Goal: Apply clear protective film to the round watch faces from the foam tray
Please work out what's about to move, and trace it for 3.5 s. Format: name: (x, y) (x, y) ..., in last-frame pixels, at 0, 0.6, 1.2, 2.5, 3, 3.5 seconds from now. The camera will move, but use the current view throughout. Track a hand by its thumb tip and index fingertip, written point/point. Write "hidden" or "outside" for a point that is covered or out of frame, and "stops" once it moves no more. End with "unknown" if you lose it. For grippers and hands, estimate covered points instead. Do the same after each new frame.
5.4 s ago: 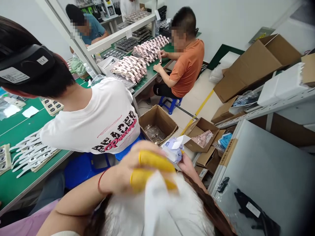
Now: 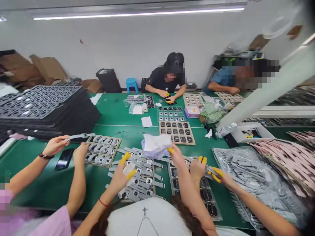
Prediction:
lavender plastic tissue pack: (157, 147) outside hidden hidden outside outside
loose white tissue: (128, 170) outside hidden hidden outside outside
left hand: (135, 169)/(133, 161) outside unknown
right hand: (168, 143)/(166, 143) (109, 200)/(108, 196) unknown

